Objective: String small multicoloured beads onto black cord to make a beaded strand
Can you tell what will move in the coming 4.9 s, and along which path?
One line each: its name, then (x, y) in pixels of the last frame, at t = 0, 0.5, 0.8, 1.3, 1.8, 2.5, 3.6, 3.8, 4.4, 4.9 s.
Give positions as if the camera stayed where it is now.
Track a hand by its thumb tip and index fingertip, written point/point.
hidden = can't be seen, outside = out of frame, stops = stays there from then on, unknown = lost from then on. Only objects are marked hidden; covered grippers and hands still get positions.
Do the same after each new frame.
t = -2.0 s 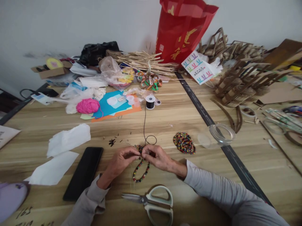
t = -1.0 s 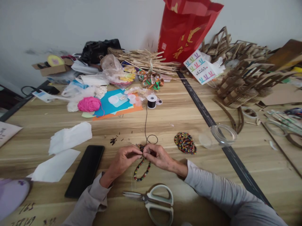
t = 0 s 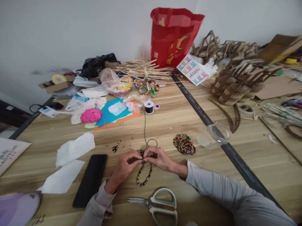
left hand: (143, 160)/(142, 160) (143, 161)/(142, 161) (143, 162)/(143, 160) (142, 159)/(142, 161) (141, 160)/(141, 164) (147, 165)/(147, 168) (138, 169)/(142, 172) (139, 170)/(142, 173) (139, 169)/(142, 172) (141, 167)/(143, 169)
right hand: (142, 160)/(145, 159) (143, 159)/(145, 160) (142, 160)/(145, 159) (143, 162)/(144, 161) (147, 163)/(143, 160) (149, 164)/(147, 166) stops

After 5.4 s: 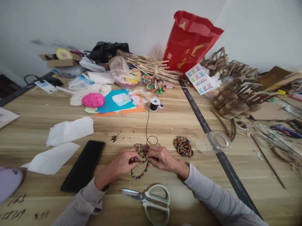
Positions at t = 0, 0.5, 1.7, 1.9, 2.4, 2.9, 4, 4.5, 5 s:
left hand: (137, 162)/(139, 164) (136, 162)/(138, 165) (134, 161)/(135, 164) (133, 161)/(134, 165) (135, 161)/(135, 165) (132, 164)/(132, 166) (129, 167)/(131, 169) (128, 166)/(131, 169) (127, 170)/(132, 174)

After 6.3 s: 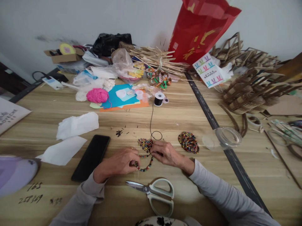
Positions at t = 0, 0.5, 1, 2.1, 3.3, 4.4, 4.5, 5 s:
left hand: (135, 166)/(138, 170) (136, 165)/(138, 170) (138, 168)/(140, 170) (142, 168)/(142, 171) (146, 165)/(144, 169) (146, 165)/(144, 167) stops

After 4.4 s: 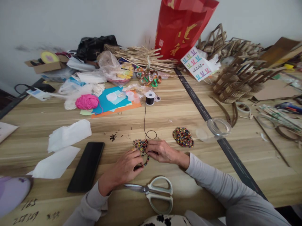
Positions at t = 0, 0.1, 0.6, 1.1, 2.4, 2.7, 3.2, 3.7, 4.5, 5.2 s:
left hand: (143, 166)/(141, 169) (143, 166)/(141, 169) (144, 166)/(142, 168) (146, 164)/(144, 166) (142, 152)/(144, 153) (144, 152)/(146, 153) (145, 151)/(145, 154) (144, 152)/(145, 155) (143, 151)/(142, 156) (142, 151)/(141, 155)
right hand: (148, 153)/(148, 155) (148, 153)/(149, 155) (148, 153)/(149, 155) (148, 152)/(148, 155) (148, 149)/(147, 150) (147, 149)/(147, 150) (146, 152)/(146, 151) (145, 150)/(145, 150) (142, 156)/(145, 157) (143, 153)/(145, 154)

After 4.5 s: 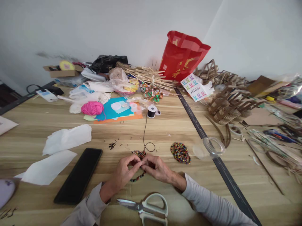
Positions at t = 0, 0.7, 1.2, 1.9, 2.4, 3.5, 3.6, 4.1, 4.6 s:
left hand: (142, 162)/(140, 168) (141, 162)/(139, 167) (140, 160)/(138, 165) (137, 164)/(140, 165) (139, 163)/(139, 166) (138, 161)/(140, 164) (138, 161)/(140, 164) (138, 161)/(138, 161) (139, 162)/(141, 161)
right hand: (141, 168)/(143, 169) (142, 164)/(143, 166) (142, 162)/(143, 165) (144, 159)/(144, 162) stops

